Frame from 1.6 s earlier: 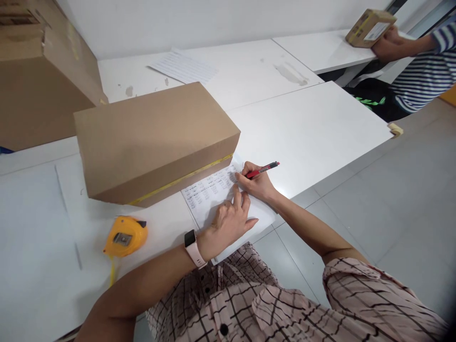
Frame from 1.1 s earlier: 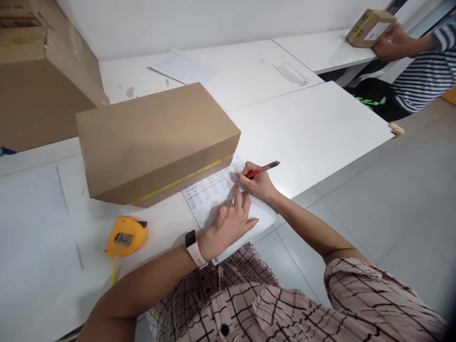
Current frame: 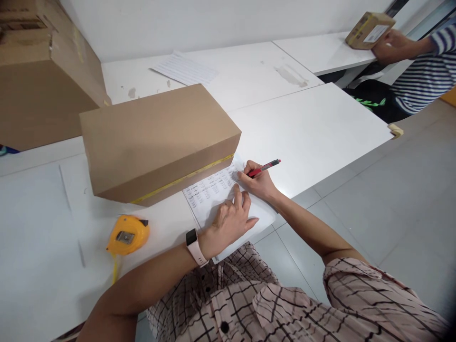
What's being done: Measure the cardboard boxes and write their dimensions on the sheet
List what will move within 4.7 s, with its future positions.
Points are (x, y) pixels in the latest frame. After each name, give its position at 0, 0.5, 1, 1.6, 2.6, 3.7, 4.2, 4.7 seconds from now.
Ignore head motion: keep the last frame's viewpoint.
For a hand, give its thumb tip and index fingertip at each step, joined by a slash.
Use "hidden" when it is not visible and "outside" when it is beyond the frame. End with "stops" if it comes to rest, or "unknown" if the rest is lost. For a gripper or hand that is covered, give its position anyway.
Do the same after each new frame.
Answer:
yellow tape measure: (129, 236) (129, 236) (129, 236) (129, 236) (157, 264) outside outside outside
red and black pen: (263, 168) (263, 168) (263, 167) (271, 167) (248, 178) stops
left hand: (256, 217)/(244, 192) (256, 216)/(244, 192) (257, 216)/(244, 192) (256, 216)/(244, 191) (175, 257)/(152, 225) outside outside/(27, 147) outside/(165, 237)
right hand: (238, 174)/(249, 178) (239, 173)/(250, 177) (238, 173)/(249, 177) (246, 162)/(254, 167) (242, 185)/(230, 180) (206, 94)/(214, 99) (204, 108)/(209, 115) unknown

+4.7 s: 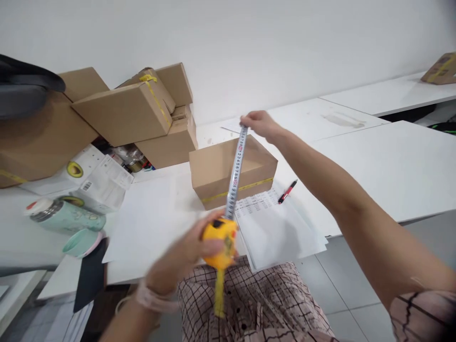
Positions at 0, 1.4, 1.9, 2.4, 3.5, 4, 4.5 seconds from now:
brown cardboard box with yellow tape: (232, 171) (232, 171) (231, 170) (222, 151) (219, 153) stops
yellow tape measure: (219, 241) (207, 237) (188, 198) (243, 208) (250, 221) stops
left hand: (222, 236)/(232, 209) (219, 235)/(205, 213) (196, 193)/(188, 185) (255, 208)/(242, 196) (263, 226)/(252, 213) stops

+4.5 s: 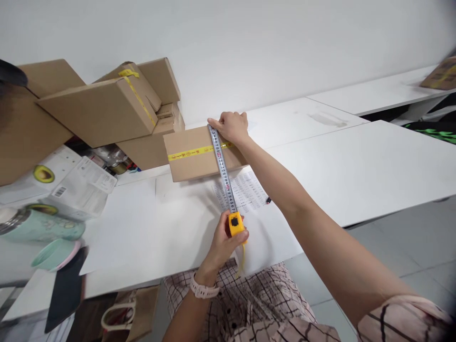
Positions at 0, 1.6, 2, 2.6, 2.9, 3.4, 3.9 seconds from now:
brown cardboard box with yellow tape: (204, 153) (209, 169) stops
yellow tape measure: (236, 225) (202, 238) (184, 229) stops
red and black pen: (269, 200) (269, 200) (277, 187) (285, 183) stops
left hand: (248, 229)/(237, 213) (215, 244)/(188, 218) (194, 229)/(178, 215) (286, 233)/(276, 211) stops
right hand: (209, 116)/(218, 126) (292, 187)/(281, 182) (290, 183)/(287, 188) (271, 194)/(280, 198) stops

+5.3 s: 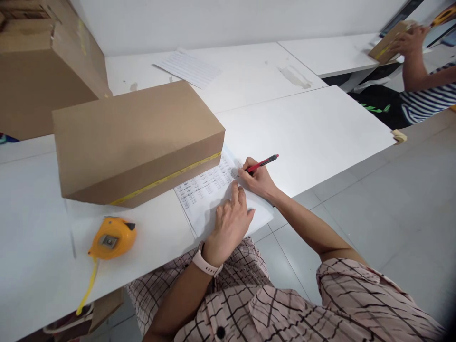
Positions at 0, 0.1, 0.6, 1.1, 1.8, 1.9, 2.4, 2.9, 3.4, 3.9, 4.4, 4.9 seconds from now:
yellow tape measure: (113, 238) (113, 238) (113, 238) (113, 238) (113, 238) (116, 240) (185, 283) (118, 315) outside outside outside outside
red and black pen: (261, 163) (259, 165) (262, 163) (260, 163) (251, 191) stops
left hand: (250, 209)/(242, 189) (250, 209)/(241, 189) (251, 209)/(244, 184) (251, 208)/(243, 184) (156, 238)/(149, 230) (139, 235)/(117, 226) (194, 298)/(174, 252) outside/(110, 265) outside outside outside/(0, 149) outside
right hand: (238, 172)/(247, 175) (238, 171)/(247, 174) (240, 171)/(247, 174) (240, 171)/(247, 174) (260, 161)/(251, 155) (262, 161)/(252, 150) (217, 242)/(205, 240) (236, 227)/(239, 218) (199, 95)/(207, 92) (187, 107)/(193, 111) (186, 108)/(200, 117) (192, 91)/(201, 103)

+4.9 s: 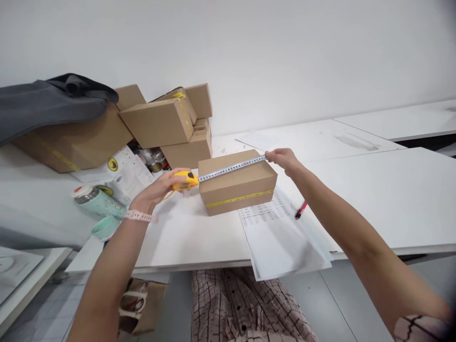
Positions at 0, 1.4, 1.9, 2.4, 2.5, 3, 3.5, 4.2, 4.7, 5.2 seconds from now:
brown cardboard box with yellow tape: (237, 182) (237, 182) (239, 171) (234, 166) (235, 167) (234, 166) (233, 167) (237, 176) stops
yellow tape measure: (185, 181) (201, 219) (202, 187) (260, 237) (263, 239) (263, 238) (258, 249) (266, 259) (268, 301) (226, 261)
left hand: (189, 179)/(192, 174) (213, 220)/(200, 208) (210, 186)/(201, 177) (271, 239)/(262, 224) (273, 242)/(264, 227) (273, 245)/(262, 226) (269, 260)/(258, 233) (276, 276)/(269, 249) (277, 328)/(270, 271) (236, 274)/(217, 237)
right hand: (265, 152)/(270, 158) (274, 152)/(269, 157) (257, 142)/(259, 147) (257, 143)/(245, 130) (256, 143)/(240, 135) (254, 141)/(239, 140) (245, 143)/(244, 137) (256, 180)/(255, 170) (347, 178)/(329, 187) (305, 210)/(305, 211)

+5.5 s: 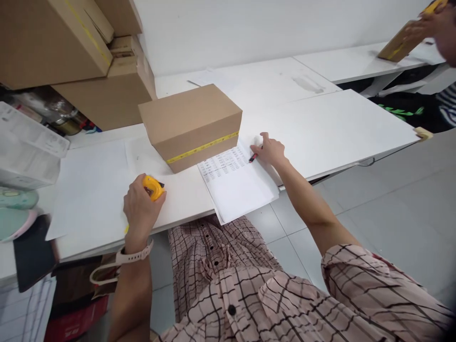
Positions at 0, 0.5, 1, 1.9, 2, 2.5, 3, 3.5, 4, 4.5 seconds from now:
red and black pen: (256, 155) (241, 137) (190, 156) (184, 157) (183, 157) (184, 158) (182, 156) stops
left hand: (163, 191)/(143, 175) (224, 217)/(218, 190) (210, 205)/(217, 192) stops
right hand: (254, 144)/(260, 136) (262, 160)/(259, 150) (202, 176)/(207, 175) (209, 178)/(215, 181) stops

